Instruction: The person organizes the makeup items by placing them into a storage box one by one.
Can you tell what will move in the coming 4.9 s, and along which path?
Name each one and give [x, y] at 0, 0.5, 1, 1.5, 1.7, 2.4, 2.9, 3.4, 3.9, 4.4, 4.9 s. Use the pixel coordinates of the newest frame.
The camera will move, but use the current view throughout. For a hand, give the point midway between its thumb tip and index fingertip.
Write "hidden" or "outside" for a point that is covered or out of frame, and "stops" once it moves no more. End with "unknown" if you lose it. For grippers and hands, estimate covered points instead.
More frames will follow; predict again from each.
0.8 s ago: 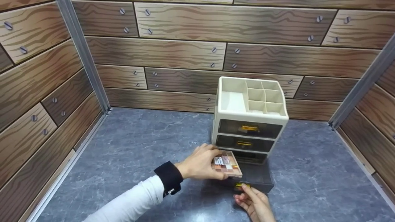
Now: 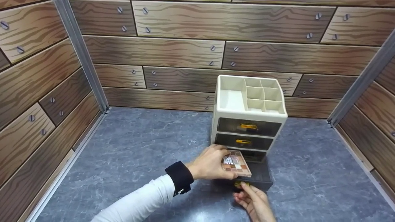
eyeshadow palette: [235, 163] [242, 165] [243, 166] [243, 163] [243, 164] [241, 167] [237, 167] stops
left hand: [237, 165] [243, 168] [244, 170] [245, 169] [245, 168] [243, 170] [250, 154] [252, 120] [229, 90] [229, 103] [230, 103]

